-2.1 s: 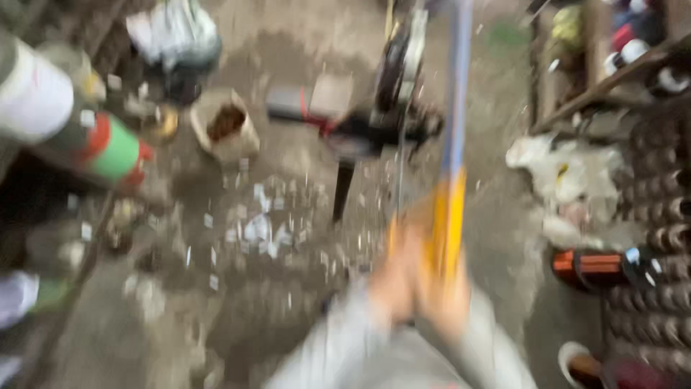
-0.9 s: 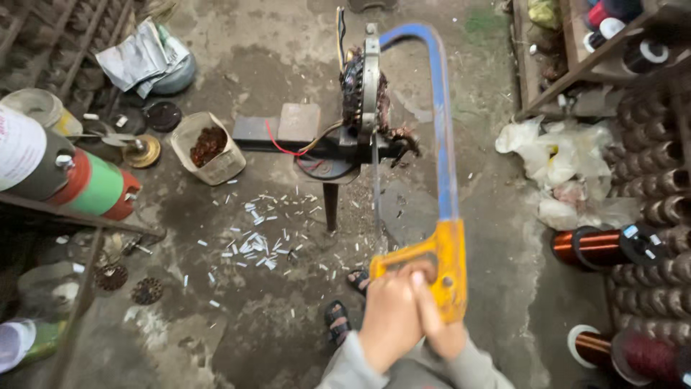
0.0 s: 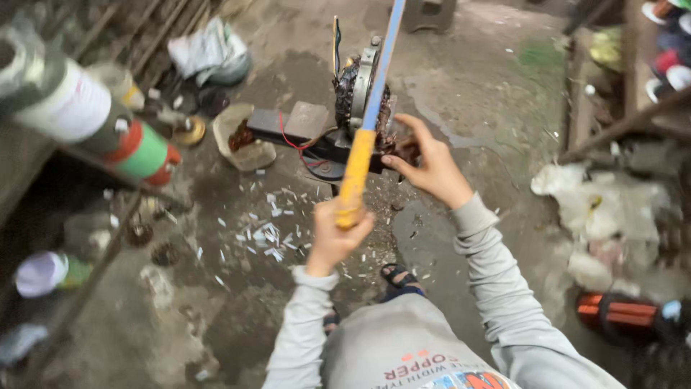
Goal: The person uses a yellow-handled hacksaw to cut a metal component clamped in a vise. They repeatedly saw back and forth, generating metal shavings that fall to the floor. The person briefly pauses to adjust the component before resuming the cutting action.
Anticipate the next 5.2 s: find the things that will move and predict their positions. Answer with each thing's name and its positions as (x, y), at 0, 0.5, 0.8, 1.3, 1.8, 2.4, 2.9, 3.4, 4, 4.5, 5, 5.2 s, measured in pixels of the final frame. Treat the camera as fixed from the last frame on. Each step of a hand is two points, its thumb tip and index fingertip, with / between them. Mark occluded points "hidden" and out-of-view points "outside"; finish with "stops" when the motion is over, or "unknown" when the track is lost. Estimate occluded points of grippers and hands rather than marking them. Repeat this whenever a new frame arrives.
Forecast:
yellow-handled hacksaw with blue frame: (365, 135) (374, 98) (416, 69) (481, 89) (486, 143) (376, 91) outside outside (476, 16) (442, 94) (478, 117) (509, 143)
left hand: (371, 214)/(360, 217) (384, 189)/(366, 193) (413, 131)/(393, 125) (493, 178)/(471, 162) (504, 218)/(499, 200) (415, 150)/(392, 123) (450, 32)/outside (382, 136)/(378, 121) (377, 117)/(362, 104) (387, 131)/(370, 127) (387, 160)/(374, 158) (417, 156)/(397, 138)
right hand: (392, 166)/(404, 126) (424, 163)/(411, 145) (426, 162)/(415, 144) (500, 69)/(446, 97) (479, 129)/(465, 113) (409, 73)/(400, 56) outside outside outside (434, 74)/(421, 86) (473, 99)/(463, 108) (521, 115)/(503, 122)

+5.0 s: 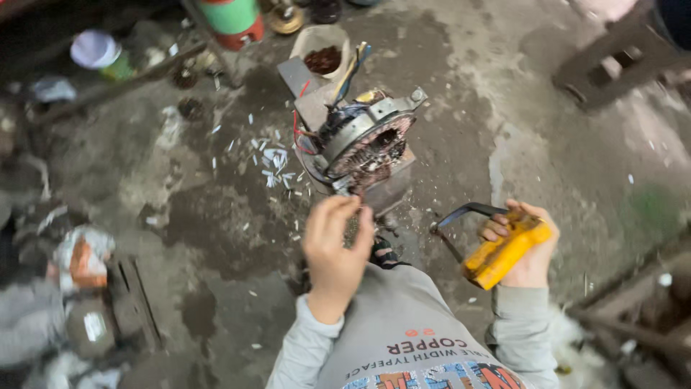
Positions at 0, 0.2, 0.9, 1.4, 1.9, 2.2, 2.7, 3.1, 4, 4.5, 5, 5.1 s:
yellow-handled hacksaw with blue frame: (514, 232) (515, 282) (494, 342) (324, 317) (337, 280) (342, 262) (391, 255) (369, 257) (339, 286) (333, 297) (350, 282) (407, 226)
left hand: (369, 210)/(356, 199) (398, 230)/(393, 200) (375, 344)/(385, 297) (254, 356)/(280, 328) (278, 334)/(297, 298) (291, 311)/(299, 285) (310, 291)/(324, 284) (304, 285)/(331, 269) (293, 302)/(324, 281) (285, 308)/(314, 291) (304, 298)/(328, 277) (347, 265)/(363, 247)
right hand: (525, 213)/(508, 212) (550, 270)/(530, 260) (504, 352)/(505, 323) (302, 351)/(333, 317) (300, 304)/(324, 277) (279, 288)/(353, 260) (312, 280)/(364, 286) (317, 264)/(352, 255) (302, 280)/(356, 274) (282, 292)/(336, 283) (303, 282)/(347, 275) (351, 242)/(399, 236)

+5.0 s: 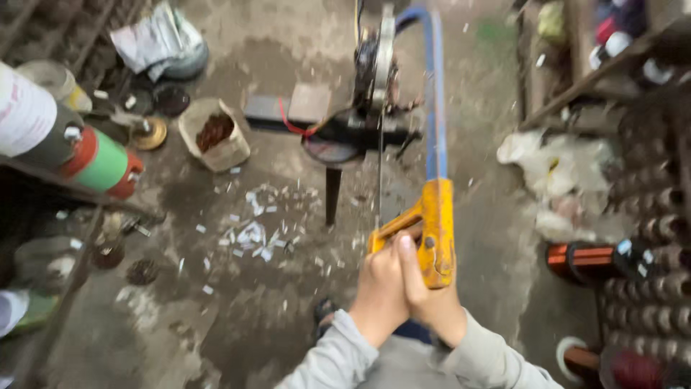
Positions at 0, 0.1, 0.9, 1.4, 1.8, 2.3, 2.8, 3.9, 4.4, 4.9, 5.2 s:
yellow-handled hacksaw with blue frame: (437, 184) (430, 119) (439, 184) (450, 172) (459, 92) (449, 73) (442, 60) (431, 183) (444, 215) (409, 114) (397, 51)
left hand: (420, 229)/(420, 200) (420, 183)/(417, 163) (422, 219)/(428, 193) (429, 221)/(428, 186) (439, 172)/(437, 151) (420, 145)/(424, 148) (421, 145)/(421, 134) (412, 227)/(420, 214) (432, 277)/(425, 256) (406, 189)/(405, 179) (401, 136)/(398, 130)
right hand: (411, 218)/(430, 183) (408, 166)/(430, 131) (410, 216)/(431, 176) (420, 204)/(445, 159) (435, 150)/(439, 128) (425, 134)/(436, 100) (415, 124)/(435, 86) (407, 224)/(422, 195) (403, 274)/(415, 234) (398, 207)/(388, 171) (393, 140)/(375, 120)

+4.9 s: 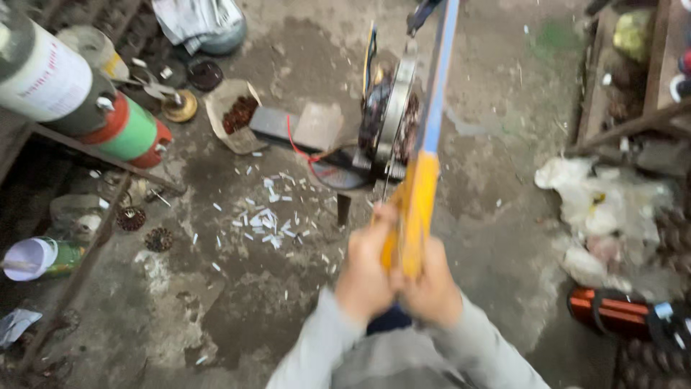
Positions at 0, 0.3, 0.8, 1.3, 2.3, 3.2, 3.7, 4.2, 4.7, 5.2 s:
yellow-handled hacksaw with blue frame: (426, 157) (424, 84) (377, 240) (393, 118) (459, 198) (441, 275) (464, 121) (456, 150) (441, 274) (465, 125)
left hand: (408, 239)/(411, 224) (415, 176)/(413, 167) (374, 321)/(369, 303) (392, 213)/(386, 205) (427, 253)/(434, 225) (411, 336)/(414, 308) (432, 192)/(442, 175) (420, 212)/(433, 188) (412, 331)/(417, 311) (429, 195)/(433, 176)
right hand: (392, 264)/(393, 215) (399, 189)/(387, 156) (334, 377)/(348, 307) (356, 237)/(396, 194) (416, 252)/(454, 210) (395, 322)/(408, 289) (419, 177)/(444, 139) (415, 205)/(449, 165) (401, 321)/(415, 283) (416, 190)/(441, 151)

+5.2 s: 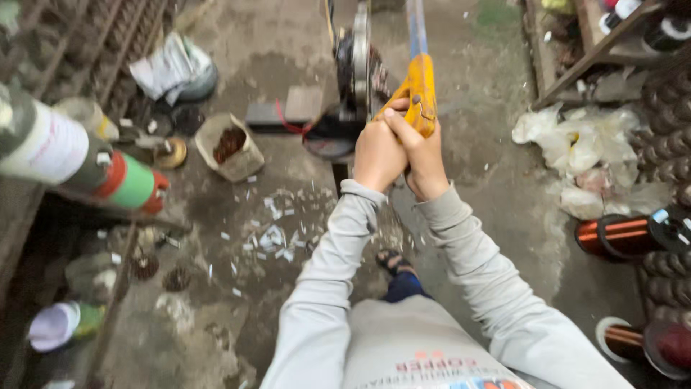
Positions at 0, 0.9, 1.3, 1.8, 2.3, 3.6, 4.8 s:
yellow-handled hacksaw with blue frame: (420, 65) (429, 90) (434, 136) (429, 152) (404, 43) (351, 158) (368, 100)
left hand: (408, 131)/(407, 118) (422, 155)/(423, 126) (432, 196)/(430, 177) (427, 212)/(423, 188) (405, 117)/(408, 102) (383, 224)/(370, 221) (391, 167)/(382, 157)
right hand: (396, 130)/(408, 96) (405, 151)/(418, 113) (405, 197)/(423, 150) (400, 207)/(406, 181) (377, 115)/(395, 70) (371, 66)/(368, 57) (383, 196)/(401, 135)

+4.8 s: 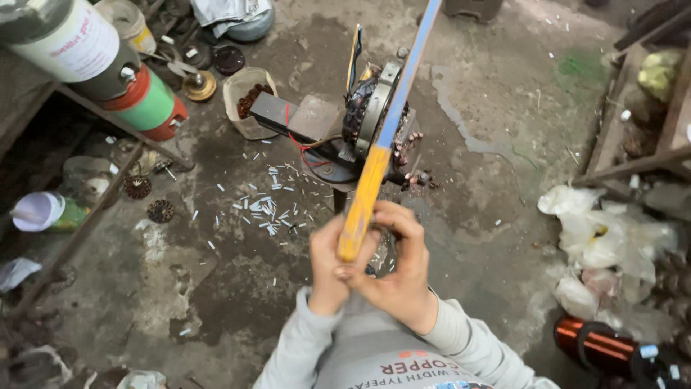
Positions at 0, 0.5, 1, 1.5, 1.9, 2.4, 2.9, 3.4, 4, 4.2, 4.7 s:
yellow-handled hacksaw with blue frame: (379, 151) (501, 177) (473, 193) (426, 272) (452, 189) (403, 269) (418, 158) (393, 224) (402, 248) (465, 99) (449, 158)
left hand: (378, 224)/(374, 209) (469, 269)/(458, 243) (430, 284)/(423, 256) (390, 331)/(390, 308) (410, 270)/(416, 245) (371, 316)/(379, 300) (388, 235)/(392, 213) (367, 288)/(368, 265) (368, 280)/(381, 261) (426, 170)/(431, 155) (403, 213)/(424, 190)
right hand: (345, 268)/(390, 213) (486, 228)/(497, 208) (427, 252)/(459, 226) (373, 320)/(422, 289) (407, 253)/(447, 235) (360, 310)/(396, 293) (367, 224)/(400, 211) (342, 276)/(373, 263) (361, 276)/(394, 258) (421, 154)/(439, 145) (414, 205)/(446, 181)

